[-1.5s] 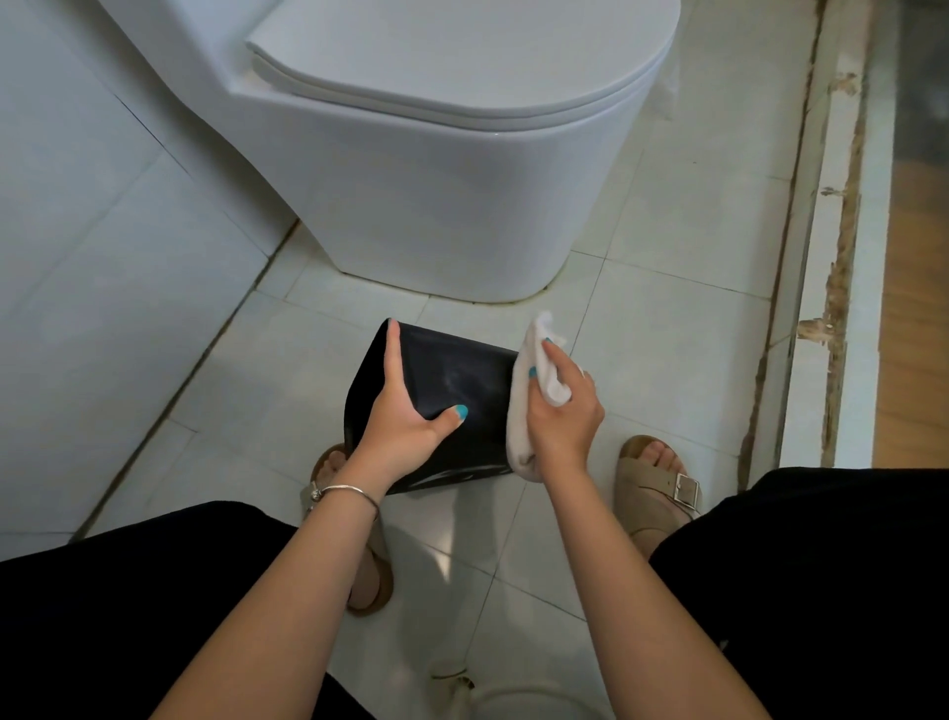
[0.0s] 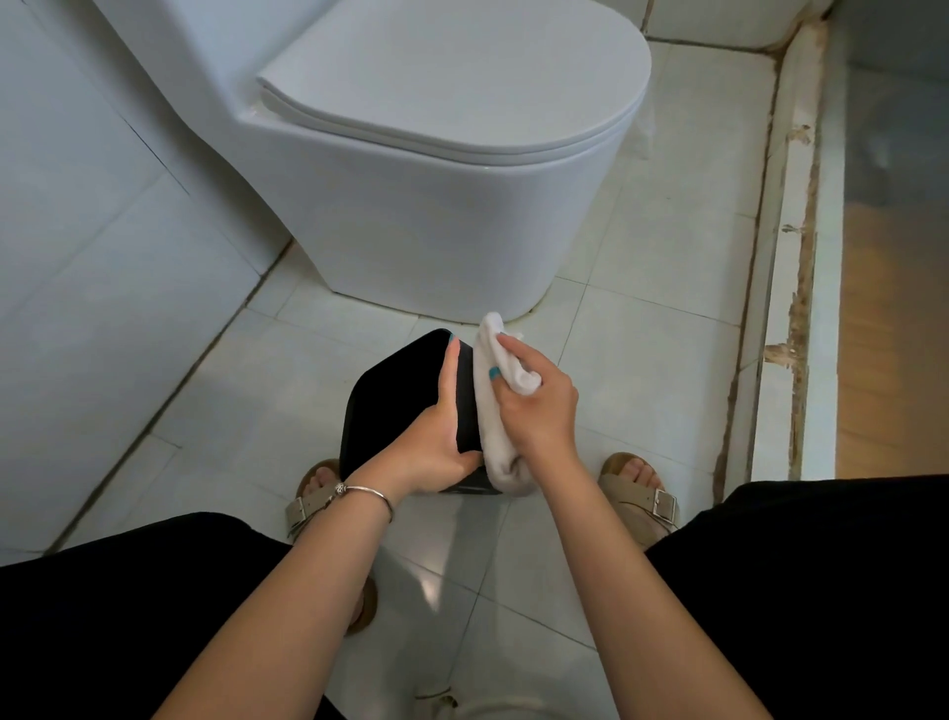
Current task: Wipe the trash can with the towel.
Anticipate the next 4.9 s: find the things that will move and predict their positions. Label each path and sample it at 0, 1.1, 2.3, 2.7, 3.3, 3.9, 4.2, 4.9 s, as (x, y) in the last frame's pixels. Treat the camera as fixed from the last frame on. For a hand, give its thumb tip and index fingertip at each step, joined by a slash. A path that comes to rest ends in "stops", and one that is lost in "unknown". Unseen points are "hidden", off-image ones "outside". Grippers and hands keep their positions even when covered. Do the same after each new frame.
white towel: (500, 401) (497, 387) (543, 425) (512, 395) (556, 430) (515, 410) (501, 402) (484, 389)
left hand: (483, 450)/(445, 336) (486, 443)/(452, 327) (468, 453)/(433, 337) (488, 444)/(459, 328) (481, 450)/(454, 336) (470, 451)/(433, 340) (458, 450)/(414, 336) (457, 447)/(415, 336)
right hand: (500, 374)/(499, 335) (497, 363)/(489, 328) (549, 401)/(546, 370) (513, 376)/(510, 338) (563, 398)/(561, 375) (528, 369)/(527, 361) (524, 370)/(522, 373) (475, 387)/(500, 342)

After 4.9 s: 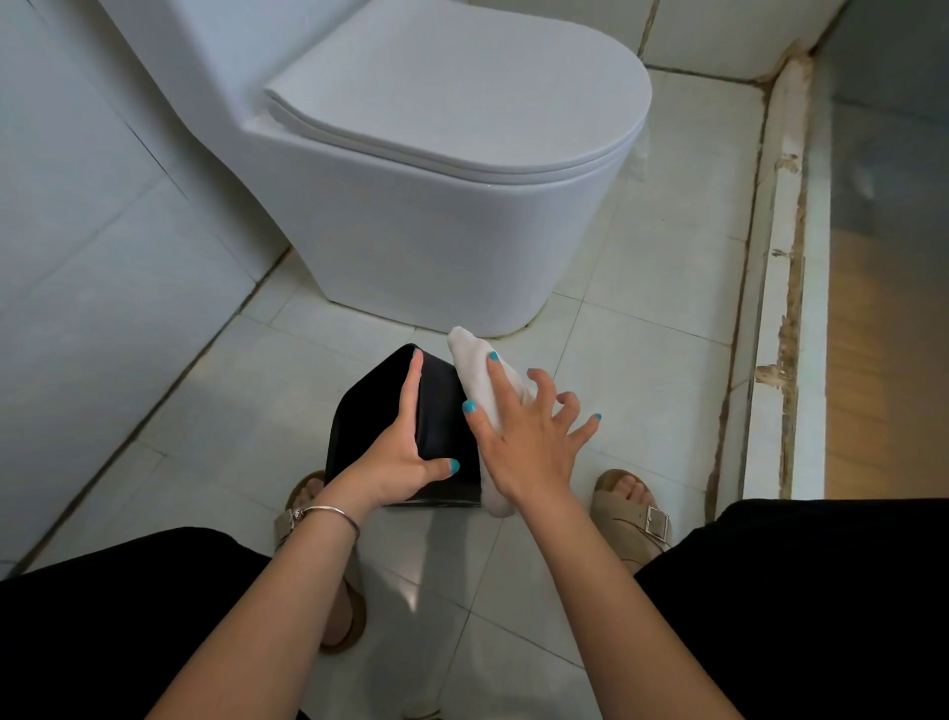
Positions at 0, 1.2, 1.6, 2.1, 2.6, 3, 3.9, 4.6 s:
white towel: (483, 404) (462, 403) (515, 427) (520, 421) (494, 403) (503, 419) (479, 411) (516, 430)
left hand: (455, 461)/(416, 349) (457, 459)/(414, 349) (458, 464)/(423, 348) (472, 448)/(449, 332) (469, 451)/(437, 336) (466, 463)/(436, 346) (460, 457)/(425, 344) (472, 456)/(437, 337)
right hand: (474, 402)/(500, 357) (451, 402)/(463, 353) (511, 415)/(527, 376) (513, 404)/(527, 364) (488, 395)/(495, 351) (495, 391)/(501, 355) (470, 409)/(479, 363) (516, 401)/(529, 372)

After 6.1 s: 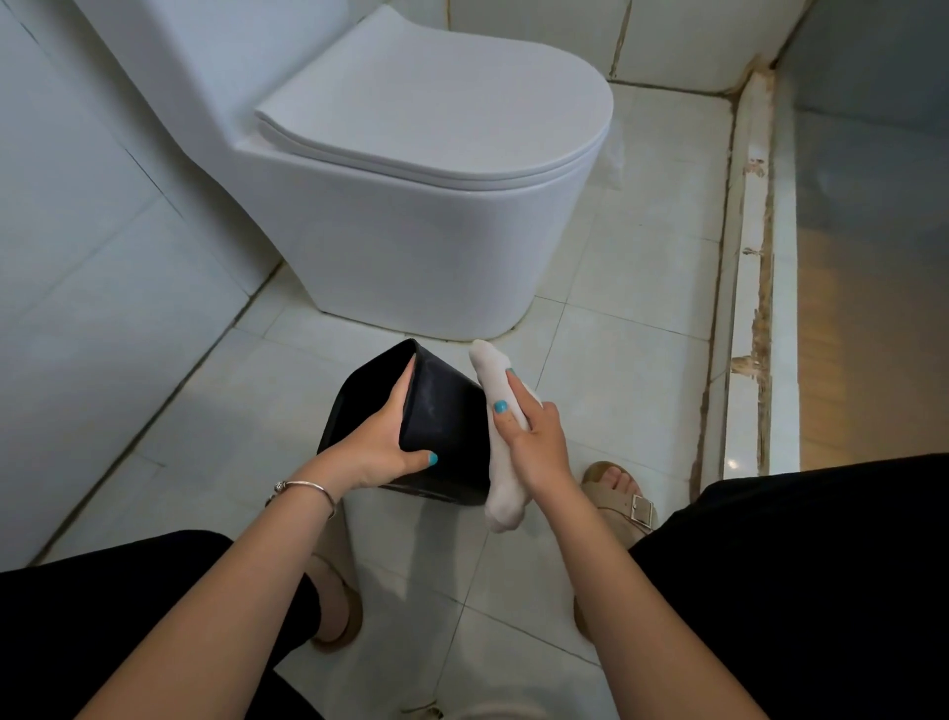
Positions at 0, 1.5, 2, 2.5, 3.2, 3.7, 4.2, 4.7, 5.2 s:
white towel: (503, 430) (474, 407) (469, 407) (469, 395) (487, 442) (546, 452) (508, 439) (514, 445) (545, 453)
left hand: (437, 454)/(410, 351) (452, 459)/(432, 352) (447, 460)/(424, 358) (448, 467)/(428, 360) (429, 461)/(396, 363) (439, 459)/(409, 359) (438, 464)/(401, 362) (438, 459)/(405, 364) (439, 456)/(415, 360)
right hand: (502, 404)/(511, 369) (451, 396)/(465, 349) (447, 396)/(464, 348) (449, 387)/(452, 339) (473, 455)/(473, 407) (531, 449)/(538, 417) (496, 446)/(501, 404) (495, 438)/(505, 402) (528, 454)/(533, 422)

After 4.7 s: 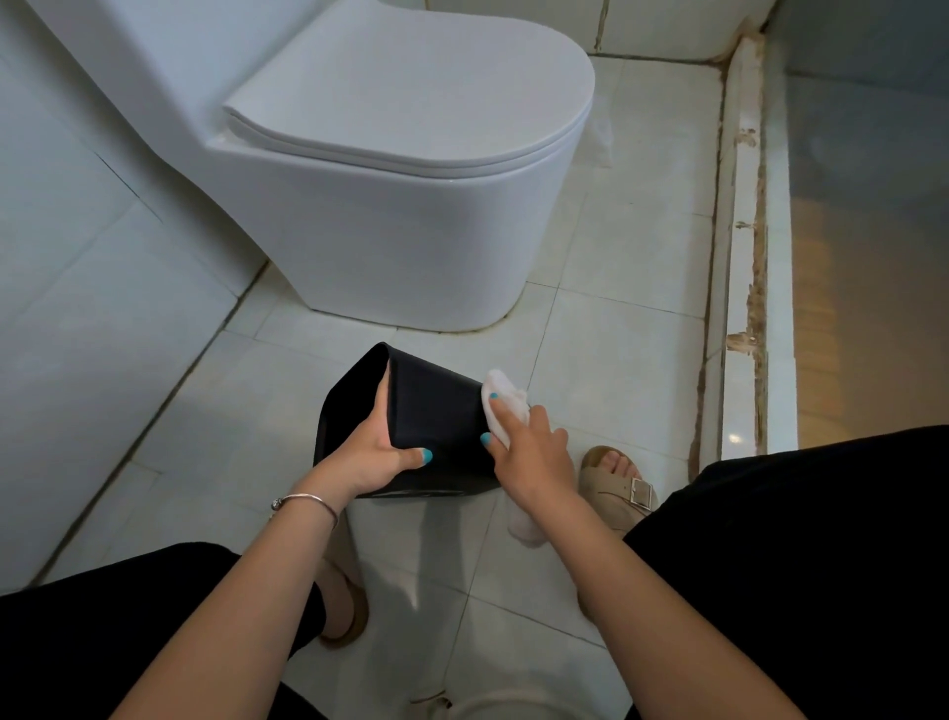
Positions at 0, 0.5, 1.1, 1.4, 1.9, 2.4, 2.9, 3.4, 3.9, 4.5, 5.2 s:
black trash can: (414, 423) (422, 420) (424, 424) (420, 430) (416, 439) (422, 440) (416, 452) (404, 451) (399, 447) stops
white towel: (509, 436) (540, 443) (542, 451) (527, 463) (504, 460) (506, 462) (504, 472) (495, 476) (486, 482) (469, 484) (504, 463)
left hand: (431, 455)/(393, 361) (432, 452)/(403, 356) (423, 456)/(402, 352) (412, 457)/(399, 346) (426, 452)/(414, 353) (451, 389)/(420, 317) (452, 402)/(379, 331) (434, 429)/(386, 340) (422, 459)/(401, 354) (425, 450)/(373, 358) (394, 447)/(349, 358)
right hand: (488, 430)/(498, 393) (524, 445)/(528, 412) (530, 434)/(535, 398) (508, 438)/(513, 401) (481, 446)/(486, 402) (480, 454)/(484, 410) (476, 471)/(479, 418) (468, 471)/(472, 416) (461, 480)/(461, 428) (444, 499)/(435, 440) (485, 444)/(501, 389)

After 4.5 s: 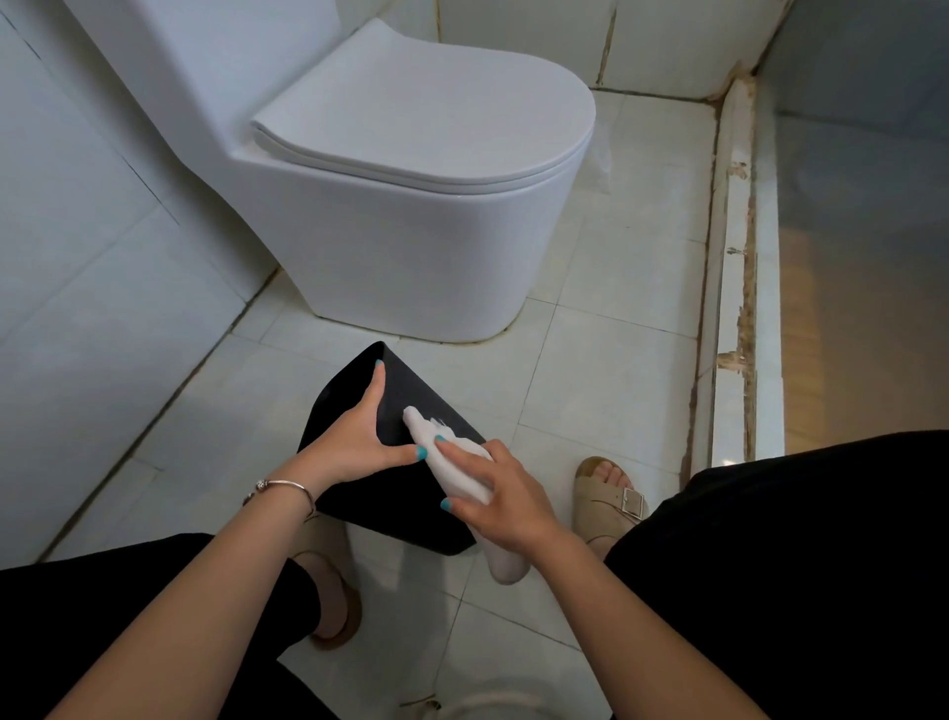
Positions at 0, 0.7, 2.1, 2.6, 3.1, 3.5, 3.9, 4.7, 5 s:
black trash can: (397, 448) (397, 450) (421, 440) (420, 426) (420, 423) (420, 426) (418, 421) stops
white towel: (467, 481) (501, 466) (509, 498) (507, 477) (506, 473) (498, 463) (500, 469) stops
left hand: (427, 447)/(379, 359) (397, 444)/(357, 359) (430, 478)/(411, 372) (441, 474)/(411, 373) (437, 479)/(396, 380) (440, 479)/(399, 383) (432, 475)/(393, 379) (434, 475)/(395, 376) (436, 473)/(400, 372)
right hand: (442, 496)/(437, 437) (483, 446)/(500, 395) (489, 478)/(508, 425) (494, 447)/(508, 405) (490, 459)/(497, 406) (482, 460)/(481, 406) (486, 474)/(485, 417) stops

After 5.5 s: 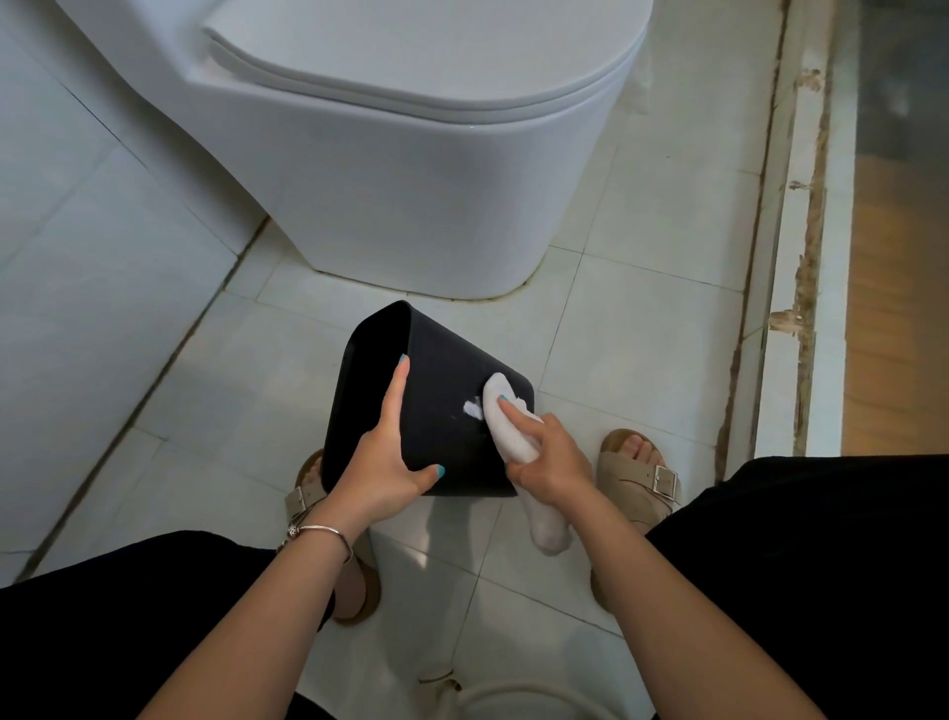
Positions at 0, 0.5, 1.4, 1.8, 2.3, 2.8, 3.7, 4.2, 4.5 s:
right hand: (511, 464)/(498, 395) (513, 470)/(505, 397) (500, 461)/(484, 392) (503, 458)/(488, 390) (509, 461)/(501, 394) (487, 462)/(475, 392) (497, 457)/(495, 389) (488, 468)/(486, 399) (488, 465)/(486, 396)

